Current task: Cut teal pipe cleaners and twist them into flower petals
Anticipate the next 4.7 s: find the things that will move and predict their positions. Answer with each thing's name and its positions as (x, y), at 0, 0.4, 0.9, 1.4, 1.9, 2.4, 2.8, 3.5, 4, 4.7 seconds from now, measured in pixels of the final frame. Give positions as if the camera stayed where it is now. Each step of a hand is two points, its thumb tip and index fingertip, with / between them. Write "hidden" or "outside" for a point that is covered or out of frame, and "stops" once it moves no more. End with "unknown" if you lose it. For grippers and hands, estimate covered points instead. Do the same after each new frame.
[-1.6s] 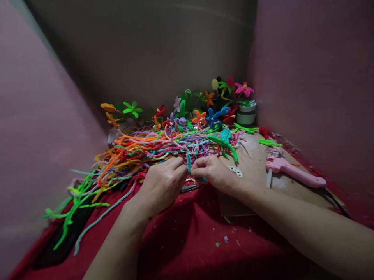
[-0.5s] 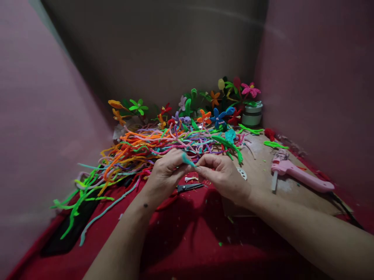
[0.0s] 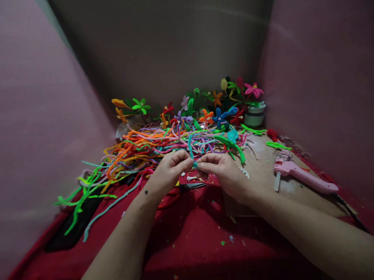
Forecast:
teal pipe cleaner: (192, 156) (199, 155) (196, 165) (195, 169) (196, 167) (195, 169) (197, 168) (197, 168) (196, 173) (207, 154)
left hand: (195, 161)/(191, 168) (195, 162)/(197, 164) (190, 163)/(190, 170) (191, 163)/(191, 168) (196, 160)/(193, 161) (194, 159)/(192, 166) (197, 158)/(195, 162) (198, 157)/(194, 167) (199, 159)/(191, 168) (204, 172)/(212, 170)
right hand: (197, 166)/(197, 171) (197, 163)/(200, 170) (206, 154)/(200, 152) (195, 174)/(197, 181) (193, 170)/(193, 176) (195, 176)/(198, 181) (195, 174)/(199, 181) (195, 174)/(200, 181) (194, 170)/(200, 181) (205, 157)/(207, 158)

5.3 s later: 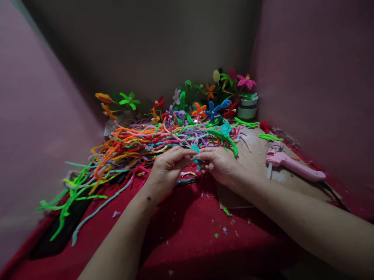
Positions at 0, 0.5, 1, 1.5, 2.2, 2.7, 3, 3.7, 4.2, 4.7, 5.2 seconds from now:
teal pipe cleaner: (196, 152) (194, 154) (196, 161) (194, 154) (194, 155) (193, 156) (194, 155) (197, 156) (189, 151) (193, 153) (192, 153)
left hand: (193, 161)/(198, 158) (192, 167)/(196, 169) (191, 170)/(196, 168) (196, 162)/(190, 162) (194, 167)/(195, 162) (193, 168)/(198, 157) (198, 167)/(198, 162) (199, 164)/(197, 167) (190, 159)/(186, 159) (197, 164)/(194, 162) (195, 163)/(193, 161)
right hand: (196, 158)/(198, 158) (196, 163)/(197, 164) (195, 168)/(197, 171) (193, 161)/(193, 162) (191, 158)/(198, 161) (192, 155)/(193, 158) (191, 155)/(196, 158) (194, 151)/(200, 159) (188, 162)/(192, 164) (192, 155)/(199, 156) (190, 158)/(198, 163)

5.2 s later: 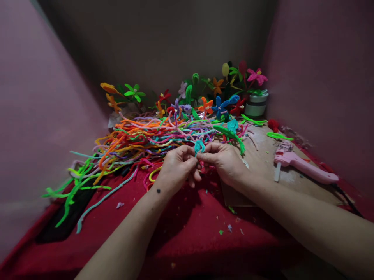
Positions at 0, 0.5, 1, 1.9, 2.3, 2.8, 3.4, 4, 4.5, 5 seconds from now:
teal pipe cleaner: (199, 148) (198, 145) (200, 147) (202, 151) (203, 154) (201, 152) (199, 147) (199, 150) (193, 158) (191, 159)
left hand: (202, 159)/(200, 156) (203, 156)/(198, 152) (204, 157)/(199, 157) (202, 161)/(196, 161) (204, 163)/(198, 169) (207, 162)/(203, 165) (204, 157)/(201, 163) (198, 149)/(194, 147) (195, 149)/(190, 156) (192, 150)/(185, 155)
right hand: (197, 153)/(204, 158) (200, 148)/(202, 156) (202, 145)/(202, 152) (200, 145)/(206, 154) (203, 142)/(206, 150) (202, 143)/(203, 151) (198, 153)/(198, 157) (198, 155)/(199, 159) (193, 165)/(196, 170) (193, 164)/(190, 163)

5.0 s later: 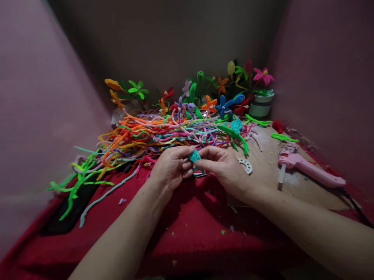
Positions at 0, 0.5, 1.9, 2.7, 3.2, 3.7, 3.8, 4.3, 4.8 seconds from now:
teal pipe cleaner: (195, 157) (204, 145) (195, 154) (195, 156) (205, 147) (203, 146) (203, 146) (200, 152) (199, 155)
scissors with yellow and red handles: (197, 175) (179, 176) (179, 163) (177, 163) (166, 170) (153, 179) stops
left hand: (196, 148)/(188, 154) (177, 174)/(177, 176) (170, 176)/(181, 160) (166, 178)/(179, 162) unknown
right hand: (197, 162)/(194, 161) (206, 150)/(208, 147) (199, 159)/(200, 155) (200, 160)/(201, 157) (211, 148)/(211, 147) (208, 151)/(209, 146) (207, 151)/(209, 147) (200, 155)/(203, 158) (199, 155)/(199, 161)

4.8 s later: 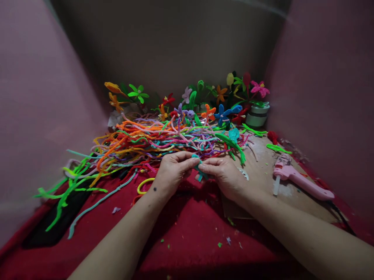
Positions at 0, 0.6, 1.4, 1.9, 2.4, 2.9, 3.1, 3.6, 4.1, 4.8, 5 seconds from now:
teal pipe cleaner: (198, 165) (197, 166) (204, 159) (205, 155) (209, 155) (206, 157) (204, 158) (202, 161) (200, 166) (199, 170) (201, 171)
left hand: (201, 159)/(199, 162) (199, 165)/(199, 162) (200, 169)/(198, 176) (210, 169)/(207, 170) (211, 172)/(209, 173) (206, 166)/(203, 172) (202, 163)/(199, 172) (201, 165)/(197, 166) (200, 171)/(197, 173) (198, 178)/(196, 177) (198, 176)/(197, 178)
right hand: (199, 166)/(198, 171) (195, 170)/(196, 176) (199, 163)/(205, 170) (203, 160)/(206, 163) (205, 157)/(209, 164) (204, 159)/(210, 167) (203, 161)/(205, 167) (198, 170)/(203, 173) (197, 172)/(202, 175) (198, 181)/(199, 177) (200, 183)/(199, 176)

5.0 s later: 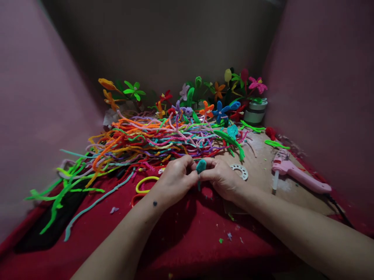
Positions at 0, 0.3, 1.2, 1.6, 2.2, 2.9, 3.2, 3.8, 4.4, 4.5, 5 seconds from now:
teal pipe cleaner: (201, 168) (201, 168) (195, 169) (196, 169) (194, 177) (193, 173) (193, 174) (202, 158) (206, 155) stops
left hand: (198, 173)/(197, 175) (196, 174)/(196, 177) (199, 172)/(198, 169) (201, 169)/(198, 171) (196, 166)/(194, 172) (201, 162)/(193, 172) (200, 162)/(194, 171) (201, 168)/(198, 174) (206, 166)/(199, 170) (205, 167)/(198, 171) (203, 163)/(200, 170)
right hand: (200, 180)/(198, 173) (198, 179)/(198, 173) (193, 182)/(192, 184) (194, 179)/(194, 184) (190, 181)/(193, 188) (193, 173)/(191, 181) (194, 173)/(189, 180) (197, 163)/(200, 165) (201, 160)/(203, 162) stops

